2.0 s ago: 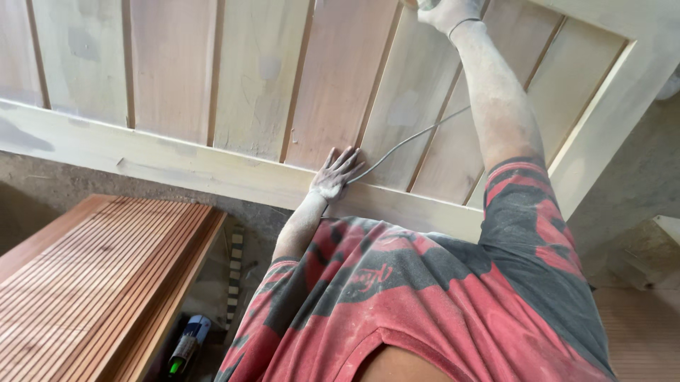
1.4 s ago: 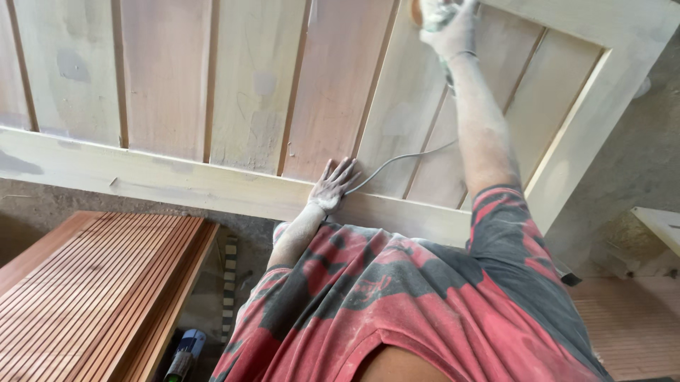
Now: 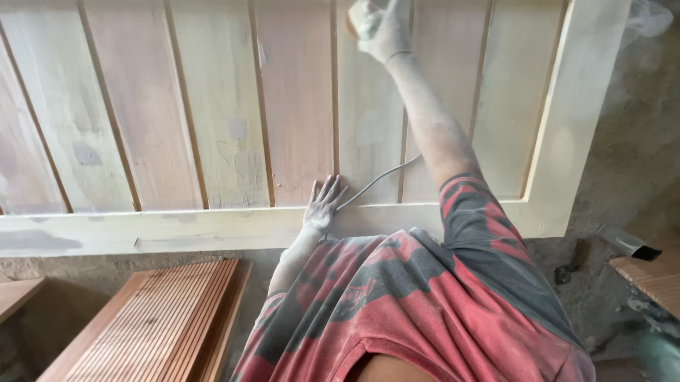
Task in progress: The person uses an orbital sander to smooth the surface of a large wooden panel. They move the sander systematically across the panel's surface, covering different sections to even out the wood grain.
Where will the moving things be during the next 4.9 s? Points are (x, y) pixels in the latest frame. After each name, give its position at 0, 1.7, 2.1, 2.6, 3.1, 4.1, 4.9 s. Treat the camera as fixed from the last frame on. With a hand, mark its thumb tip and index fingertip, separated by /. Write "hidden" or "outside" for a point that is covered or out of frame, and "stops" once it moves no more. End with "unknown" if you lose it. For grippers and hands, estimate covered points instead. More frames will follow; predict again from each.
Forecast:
electric sander with orange disc: (368, 21) hidden (365, 174) (401, 107) (376, 176) (362, 125) (371, 82)
grey power cord: (379, 177) (384, 195) (381, 222) (412, 202) (394, 230) (386, 216) (387, 211)
left hand: (337, 210)/(346, 185) (325, 223)/(342, 213) (344, 223)/(330, 196) (371, 225)/(377, 205) (359, 227)/(345, 195) (346, 221)/(334, 188) (347, 228)/(339, 193)

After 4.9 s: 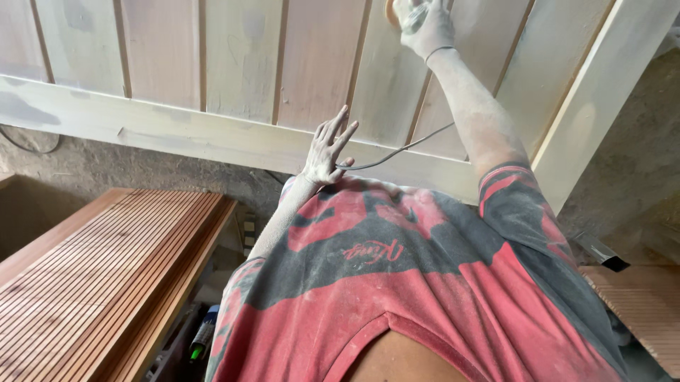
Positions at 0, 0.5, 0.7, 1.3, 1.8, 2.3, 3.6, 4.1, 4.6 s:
electric sander with orange disc: (410, 14) (375, 126) (395, 86) outside (437, 71) outside (418, 49) outside (403, 62)
grey power cord: (402, 150) (399, 171) (420, 158) (441, 117) (436, 136) (438, 120) (422, 149) (402, 99) (382, 131)
left hand: (354, 160)/(354, 120) (366, 160)/(363, 119) (382, 157)/(387, 128) (384, 164)/(388, 145) (384, 163)/(385, 139) (382, 164)/(387, 141) (360, 158)/(364, 161) (338, 144)/(349, 135) (340, 143)/(346, 135)
right hand: (402, 33)/outside (380, 141)/(385, 97) (400, 106)/(411, 57) outside (444, 86)/(448, 45) (456, 17)/outside (418, 65)/(438, 24) outside (398, 80)/(414, 38)

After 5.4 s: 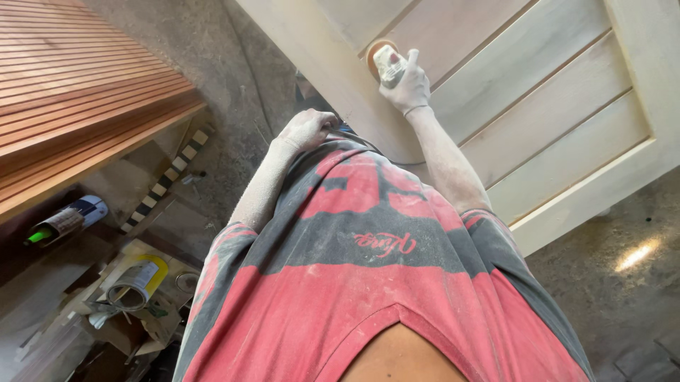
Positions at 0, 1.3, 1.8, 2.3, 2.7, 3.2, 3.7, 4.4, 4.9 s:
electric sander with orange disc: (390, 67) (380, 72) (391, 89) (388, 104) (371, 68) (392, 52) (401, 13) (352, 64) (423, 16)
grey power cord: (372, 146) (361, 146) (372, 139) (357, 144) (359, 125) (363, 121) (367, 106) (350, 108) (372, 114)
left hand: (327, 130)/(336, 127) (322, 123)/(329, 120) (318, 125)/(325, 122) (317, 127)/(325, 119) (308, 110)/(315, 105) (307, 110)/(314, 106) (305, 113)/(312, 106) (300, 109)/(313, 101) (298, 118)/(312, 108)
right hand: (384, 83)/(409, 54) (375, 88)/(400, 59) (387, 106)/(410, 73) (381, 117)/(409, 88) (371, 81)/(401, 41) (384, 69)/(417, 35) (396, 33)/outside (355, 83)/(380, 35) (411, 31)/(441, 1)

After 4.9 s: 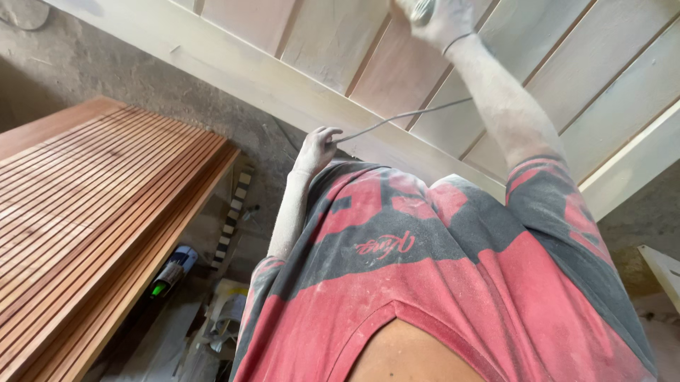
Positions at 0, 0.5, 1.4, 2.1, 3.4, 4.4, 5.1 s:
electric sander with orange disc: (418, 10) (404, 15) hidden outside outside outside outside
grey power cord: (398, 117) (388, 114) (416, 104) (408, 129) (412, 107) (395, 119) (410, 116)
left hand: (332, 145)/(341, 132) (325, 120)/(332, 111) (354, 110)/(361, 90) (353, 110)/(361, 93) (350, 114)/(358, 96) stops

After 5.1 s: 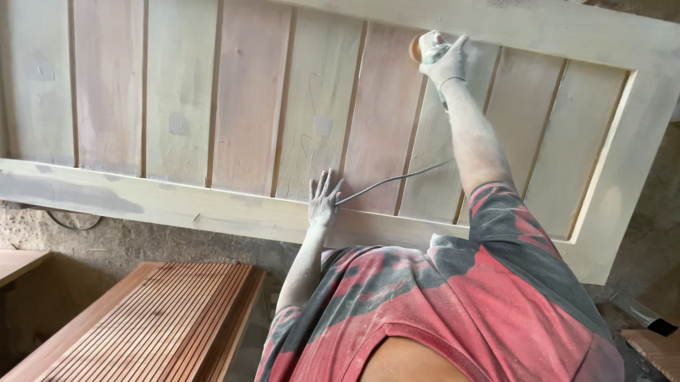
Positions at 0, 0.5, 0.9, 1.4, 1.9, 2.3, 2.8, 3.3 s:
electric sander with orange disc: (432, 49) (355, 38) (416, 49) (393, 149) (403, 119) (390, 149) (375, 187) (402, 122)
grey power cord: (393, 178) (376, 191) (387, 180) (400, 223) (415, 202) (414, 190) (398, 221) (408, 203)
left hand: (339, 193)/(341, 178) (338, 195)/(341, 181) (337, 198)/(335, 179) (355, 214)/(346, 184) (376, 209)/(372, 179) (365, 210)/(359, 179) stops
right hand: (416, 65)/(462, 28) (335, 41)/(376, 6) (406, 71)/(446, 34) (392, 158)/(403, 133) (407, 135)/(422, 98) (410, 100)/(432, 66) (381, 198)/(387, 164) (402, 135)/(418, 102)

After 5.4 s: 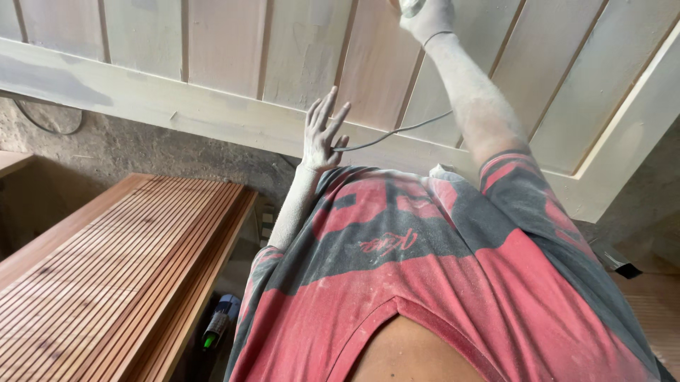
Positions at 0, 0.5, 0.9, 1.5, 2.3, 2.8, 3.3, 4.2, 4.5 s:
electric sander with orange disc: (410, 5) (366, 106) (403, 9) (366, 105) (375, 87) (430, 13) outside outside outside
grey power cord: (394, 132) (376, 143) (402, 121) (385, 145) (396, 144) (437, 110) (451, 83) (466, 73) (467, 79)
left hand: (347, 132)/(348, 102) (344, 130)/(338, 96) (352, 133)/(347, 100) (354, 132)/(349, 95) (357, 127)/(349, 90) (389, 118)/(394, 94) (392, 112)/(400, 94) (405, 112)/(410, 93) (404, 111)/(412, 91)
right hand: (397, 23)/outside (372, 118)/(376, 70) (405, 26)/outside (373, 119)/(377, 70) (385, 103)/(394, 53) (431, 38)/outside unknown

